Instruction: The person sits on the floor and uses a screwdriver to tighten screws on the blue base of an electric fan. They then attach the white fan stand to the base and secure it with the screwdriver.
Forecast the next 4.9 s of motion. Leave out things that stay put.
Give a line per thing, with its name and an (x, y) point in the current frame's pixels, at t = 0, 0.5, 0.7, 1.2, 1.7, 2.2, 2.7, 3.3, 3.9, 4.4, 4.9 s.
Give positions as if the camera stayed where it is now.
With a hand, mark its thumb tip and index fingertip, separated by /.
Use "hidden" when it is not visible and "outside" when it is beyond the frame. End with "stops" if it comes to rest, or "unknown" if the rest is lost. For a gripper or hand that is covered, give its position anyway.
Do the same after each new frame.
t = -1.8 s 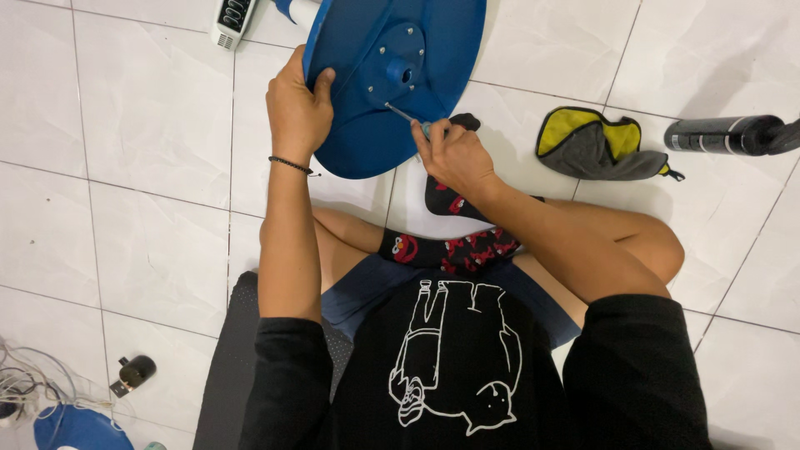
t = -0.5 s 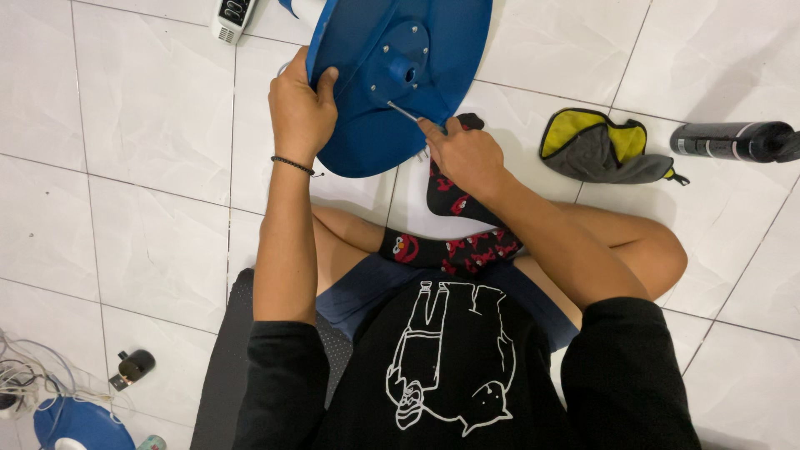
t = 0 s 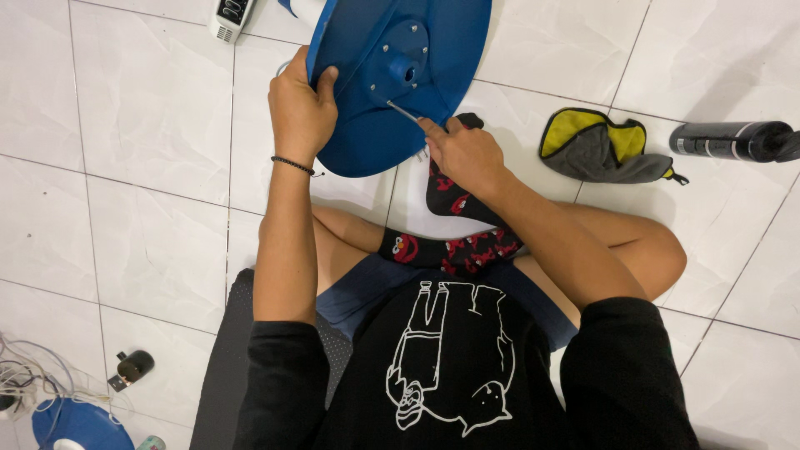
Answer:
blue round fan base: (399, 65) (398, 63) (396, 61) (380, 61) (384, 63) (386, 62) (392, 57) stops
teal-handled screwdriver: (424, 124) (423, 123) (422, 120) (418, 134) (444, 132) (434, 137) (430, 126) (430, 125) (430, 124) (430, 116) (432, 117)
left hand: (333, 67)/(328, 55) (330, 65)/(327, 56) (329, 63)/(326, 52) (346, 149)/(322, 146) (318, 128)/(309, 128) (341, 142)/(333, 138) (337, 122)/(332, 119) (339, 121)/(330, 111) (340, 123)/(334, 118) stops
right hand: (427, 143)/(422, 117) (427, 140)/(421, 116) (426, 138)/(419, 115) (428, 151)/(421, 118) (454, 156)/(448, 127) (446, 159)/(439, 133) (443, 148)/(433, 124) (445, 146)/(433, 123) (445, 145)/(432, 123) (444, 133)/(434, 116) (441, 132)/(449, 123)

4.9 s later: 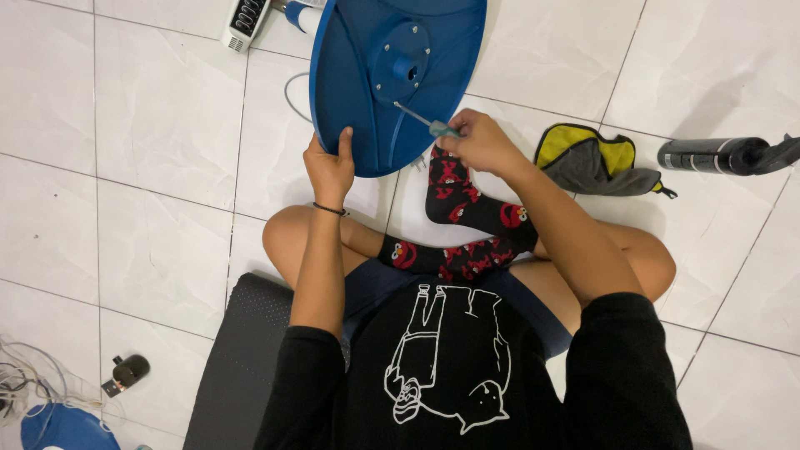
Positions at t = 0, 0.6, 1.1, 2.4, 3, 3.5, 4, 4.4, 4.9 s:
blue round fan base: (398, 64) (395, 63) (395, 66) (391, 49) (398, 74) (406, 59) (403, 62) (408, 55) (413, 57)
teal-handled screwdriver: (434, 126) (435, 124) (433, 125) (436, 105) (434, 140) (437, 136) (440, 130) stops
left hand: (347, 128)/(343, 126) (347, 129)/(341, 127) (346, 131)/(341, 128) (349, 112)/(339, 103) (355, 143)/(344, 136) (357, 134)/(345, 121) (356, 135)/(343, 122) (358, 131)/(345, 118) (361, 133)/(349, 121)
right hand: (441, 140)/(449, 133) (446, 143)/(455, 127) (443, 130)/(453, 135) (446, 118)/(457, 109) (450, 159)/(450, 140) (450, 151)/(452, 137) (451, 133)/(457, 143) (457, 150)/(459, 132) (457, 145)/(456, 126)

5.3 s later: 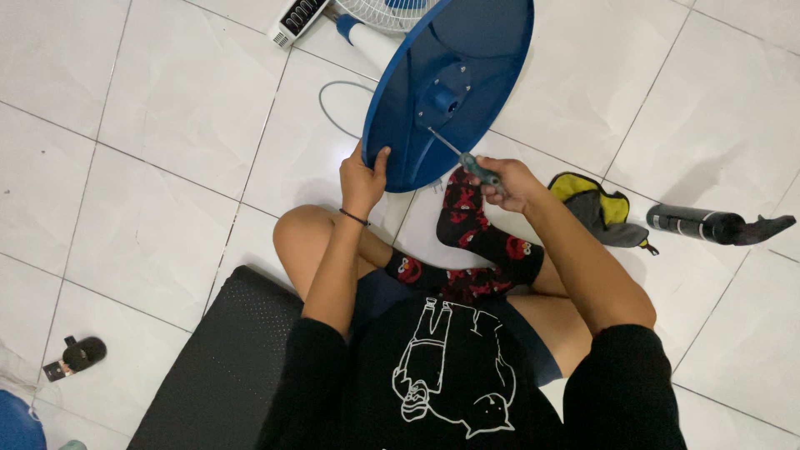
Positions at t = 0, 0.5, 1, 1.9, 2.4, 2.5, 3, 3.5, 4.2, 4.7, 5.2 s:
teal-handled screwdriver: (466, 160) (460, 158) (462, 157) (462, 156) (463, 154) (463, 154) (463, 156) (459, 151) (459, 152) (497, 153) (496, 126)
left hand: (387, 147)/(378, 136) (386, 149)/(376, 139) (385, 150)/(376, 143) (386, 149)/(380, 143) (385, 137)/(381, 142) (385, 137)/(382, 142) (386, 139)/(381, 148) (381, 139)/(376, 142) (383, 143)/(379, 153) (379, 129)/(344, 93) (424, 53)/outside
right hand: (479, 159)/(472, 168) (469, 179)/(464, 165) (471, 179)/(461, 159) (471, 175)/(464, 152) (472, 174)/(459, 150) (470, 173)/(460, 148) (468, 163)/(462, 153) (467, 171)/(457, 149) (464, 169)/(458, 148) (498, 175)/(505, 151) (498, 146)/(502, 119)

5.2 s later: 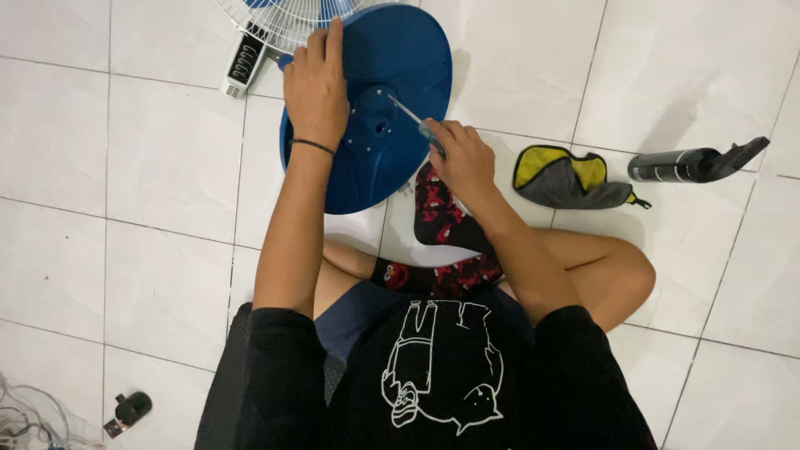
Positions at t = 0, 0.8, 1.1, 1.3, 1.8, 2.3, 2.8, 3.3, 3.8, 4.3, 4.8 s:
teal-handled screwdriver: (424, 127) (415, 122) (414, 121) (413, 118) stops
left hand: (334, 72)/(332, 15) (324, 60)/(329, 15) stops
right hand: (433, 147)/(427, 119) (427, 143)/(418, 116) (429, 141)/(418, 114) (428, 136)/(414, 115) (415, 136)/(423, 112) (417, 129)/(435, 123) stops

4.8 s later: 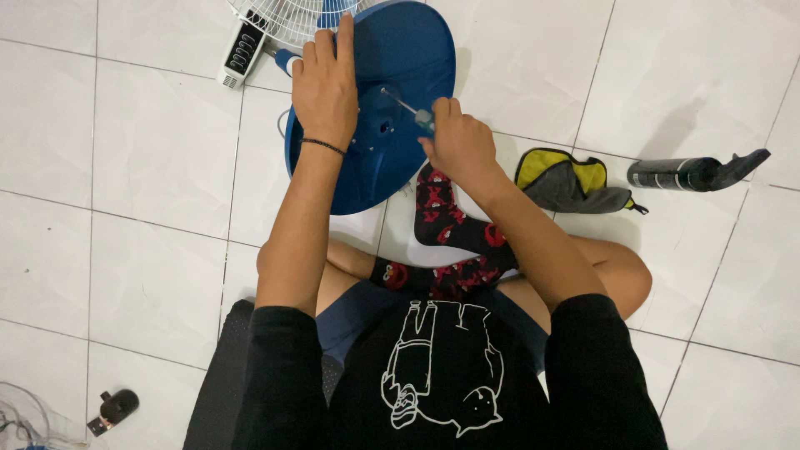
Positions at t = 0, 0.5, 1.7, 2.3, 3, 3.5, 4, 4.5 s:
teal-handled screwdriver: (420, 116) (419, 115) (419, 116) (419, 114) (443, 137) stops
left hand: (335, 60)/(339, 13) (334, 59)/(338, 12) (339, 62)/(344, 13) (336, 63)/(342, 14) (345, 60)/(354, 14) stops
right hand: (426, 135)/(440, 119) (420, 130)/(440, 123) (431, 137)/(412, 115) (420, 131)/(414, 111) (449, 153)/(447, 131) (448, 149)/(446, 130) stops

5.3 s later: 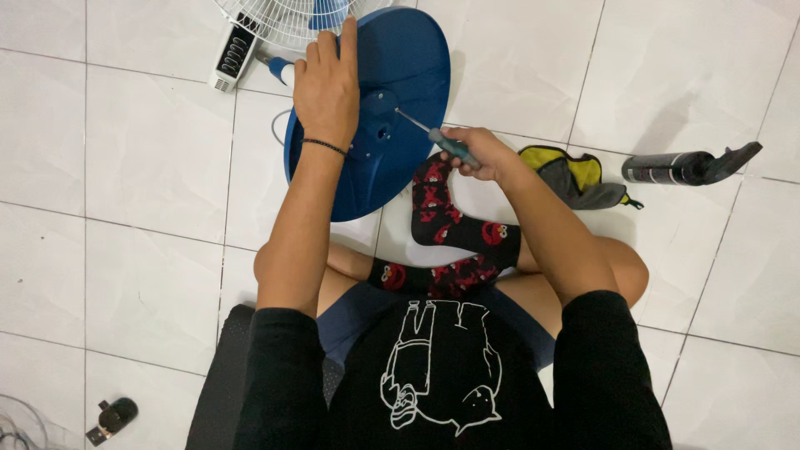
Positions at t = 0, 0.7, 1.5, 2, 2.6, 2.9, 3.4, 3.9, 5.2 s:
right hand: (441, 131)/(436, 143) (429, 152)/(452, 139) (440, 140)/(455, 140) (436, 149)/(450, 144) (439, 152)/(433, 139) (440, 153)/(435, 134) (439, 158)/(439, 133) (445, 159)/(431, 135) (440, 156)/(425, 133)

